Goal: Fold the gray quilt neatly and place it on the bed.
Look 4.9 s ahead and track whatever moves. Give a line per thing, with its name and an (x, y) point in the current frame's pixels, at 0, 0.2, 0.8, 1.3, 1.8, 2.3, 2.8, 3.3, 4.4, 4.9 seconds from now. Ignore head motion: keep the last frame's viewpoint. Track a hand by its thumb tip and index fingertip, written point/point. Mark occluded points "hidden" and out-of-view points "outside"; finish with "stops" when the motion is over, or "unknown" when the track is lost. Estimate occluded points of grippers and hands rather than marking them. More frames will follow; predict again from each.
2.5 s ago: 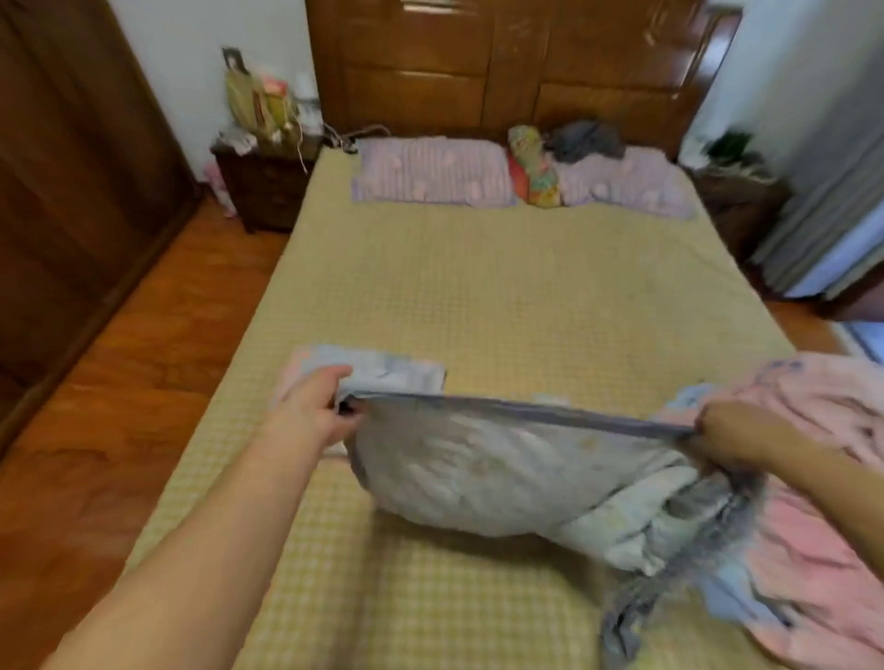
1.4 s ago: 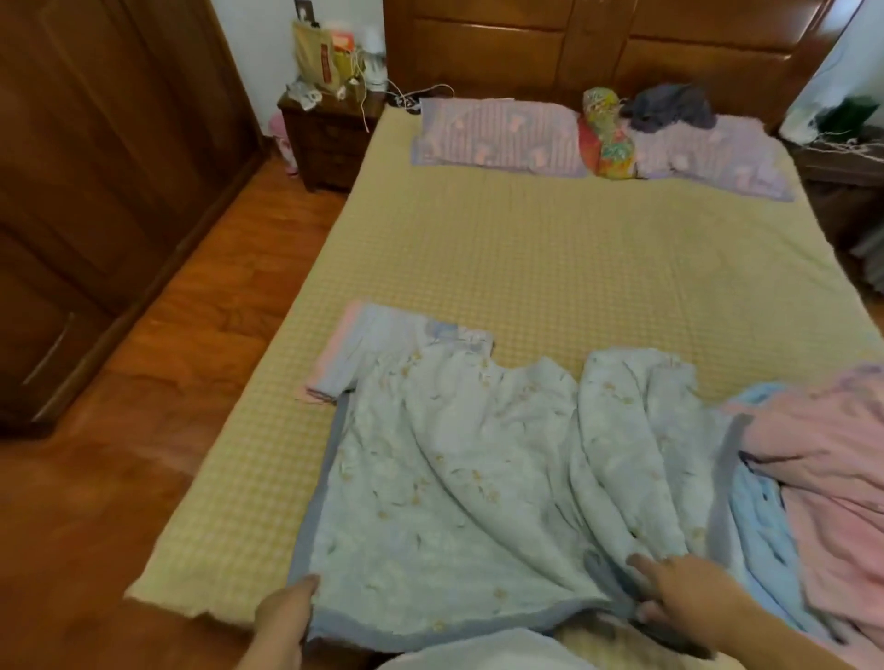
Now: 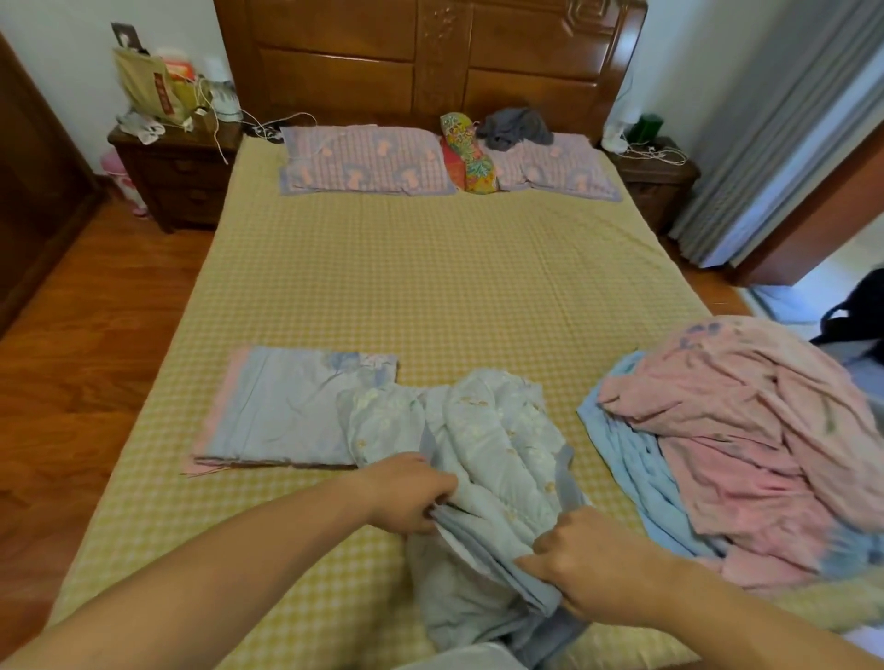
gray floral quilt: (490, 490) (474, 474) (438, 521) (426, 523) (415, 524) (413, 528) (408, 531) (403, 532) (511, 477) (249, 257)
left hand: (437, 527)/(434, 509) (372, 494)/(371, 487) outside/(240, 628) (264, 647)/(273, 624) (239, 662)/(241, 644) (257, 653)/(264, 634) (187, 664)/(205, 649) (443, 643)/outside (54, 152)/(100, 136) outside
right hand: (563, 586)/(554, 586) (571, 488)/(528, 473) (596, 608)/(584, 602) (602, 648)/(592, 633) (585, 659)/(584, 636) (576, 660)/(576, 648) outside/(571, 650) outside (784, 168)/(762, 193) (596, 270)/(615, 282)

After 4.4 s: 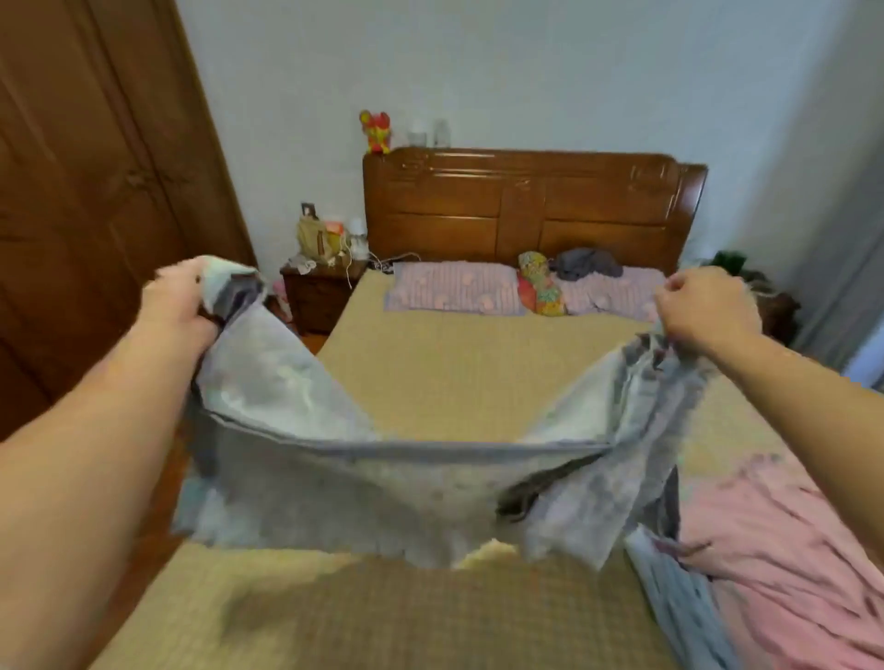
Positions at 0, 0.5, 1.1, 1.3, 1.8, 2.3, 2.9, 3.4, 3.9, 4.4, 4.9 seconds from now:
gray floral quilt: (435, 490) (310, 332) (352, 532) (361, 531) (417, 530) (315, 491) (313, 514) (298, 502) (290, 495) (290, 499) (284, 502)
left hand: (236, 278)/(254, 272) (44, 280)/(66, 269) (86, 591)/(76, 597) (169, 560)/(163, 529) (262, 544)/(275, 538) (194, 544)/(211, 526) (212, 590)/(220, 585) (228, 565)/(232, 571) (212, 548)/(228, 529) stops
right hand: (660, 292)/(656, 310) (533, 358)/(549, 368) (493, 649)/(516, 648) (439, 609)/(451, 596) (679, 556)/(693, 557) (202, 505)/(201, 509) (315, 543)/(312, 548) (262, 558)/(247, 557) (220, 559)/(220, 518) (248, 523)/(238, 514) (212, 544)/(221, 528)

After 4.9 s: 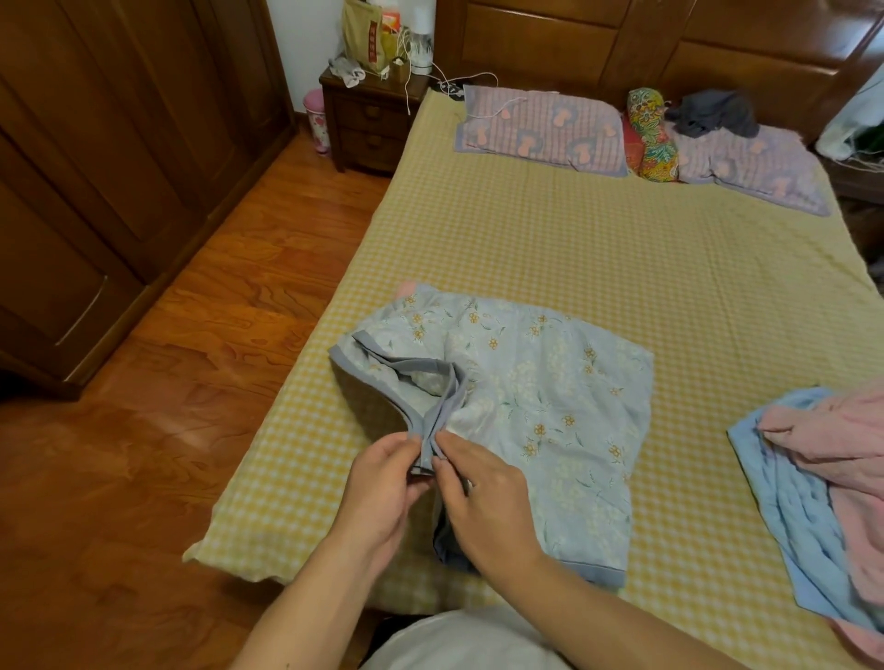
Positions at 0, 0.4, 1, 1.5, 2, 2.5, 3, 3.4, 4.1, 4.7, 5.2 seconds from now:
gray floral quilt: (514, 412) (515, 411) (524, 392) (513, 419) (513, 419) (513, 420) (512, 418) (512, 416) (539, 407) (809, 329) (792, 290)
left hand: (422, 444)/(443, 436) (431, 449)/(448, 449) (434, 470)/(448, 461) (439, 478)/(461, 463) (447, 508)/(465, 466) (441, 484)/(472, 462) (430, 471)/(458, 464) (430, 471)/(454, 467) (511, 395)/(517, 360) (620, 361)/(615, 358) (616, 336)/(605, 296)
right hand: (442, 455)/(435, 431) (435, 456)/(440, 426) (491, 409)/(478, 388) (452, 482)/(442, 448) (452, 492)/(444, 451) (444, 486)/(439, 447) (446, 474)/(429, 450) (455, 481)/(435, 450) (579, 375)/(567, 351) outside outside

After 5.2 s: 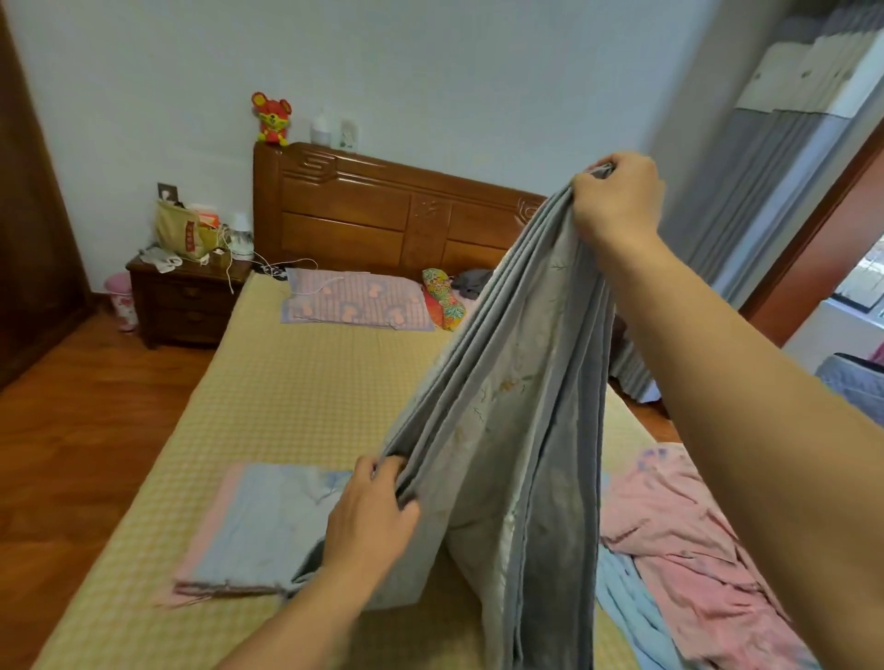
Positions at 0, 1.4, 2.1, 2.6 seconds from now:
gray floral quilt: (504, 435) (467, 478) (475, 534) (518, 612)
left hand: (416, 489)/(403, 456) (257, 590)/(268, 577) (238, 470)/(241, 446) (306, 551)/(290, 576)
right hand: (587, 175)/(579, 176) (601, 259)/(597, 265) (656, 416)/(649, 406) (729, 561)/(735, 554)

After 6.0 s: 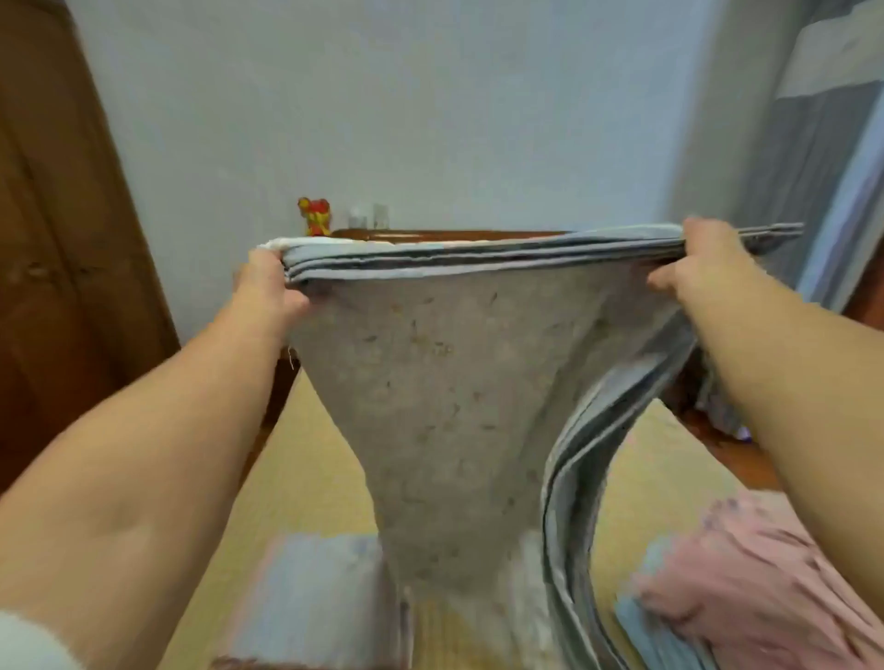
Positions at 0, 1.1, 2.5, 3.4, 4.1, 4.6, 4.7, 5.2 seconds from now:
gray floral quilt: (477, 401) outside outside outside outside outside outside outside
left hand: (303, 248)/(330, 244) outside outside outside outside outside outside outside
right hand: (645, 239)/(645, 250) outside outside outside outside outside outside outside

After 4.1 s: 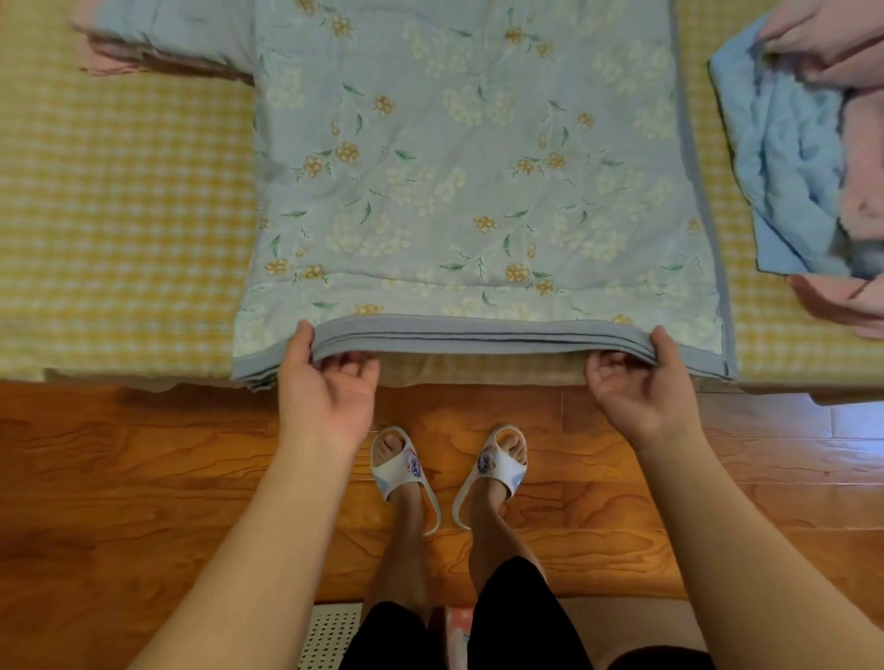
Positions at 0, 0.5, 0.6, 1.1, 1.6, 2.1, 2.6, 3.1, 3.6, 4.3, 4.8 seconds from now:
gray floral quilt: (477, 145) (488, 140) (487, 138) (500, 77) (523, 149) outside outside (487, 62) (592, 30) (532, 186) (535, 160)
left hand: (318, 324)/(334, 322) (381, 357)/(386, 369) (381, 366)/(385, 372) (237, 357)/(236, 366) (60, 414)/(72, 437) (153, 74)/(184, 95) outside (282, 88)/(254, 96) (332, 14)/(321, 23) (354, 53)/(309, 46) (377, 121)/(387, 93)
right hand: (645, 326)/(625, 330) (649, 351)/(664, 364) (627, 370)/(635, 369) (752, 350)/(740, 347) outside (841, 154)/(812, 171) outside (641, 174)/(611, 200) (799, 172)/(815, 179) (546, 108)/(542, 66) (525, 104)/(532, 42)

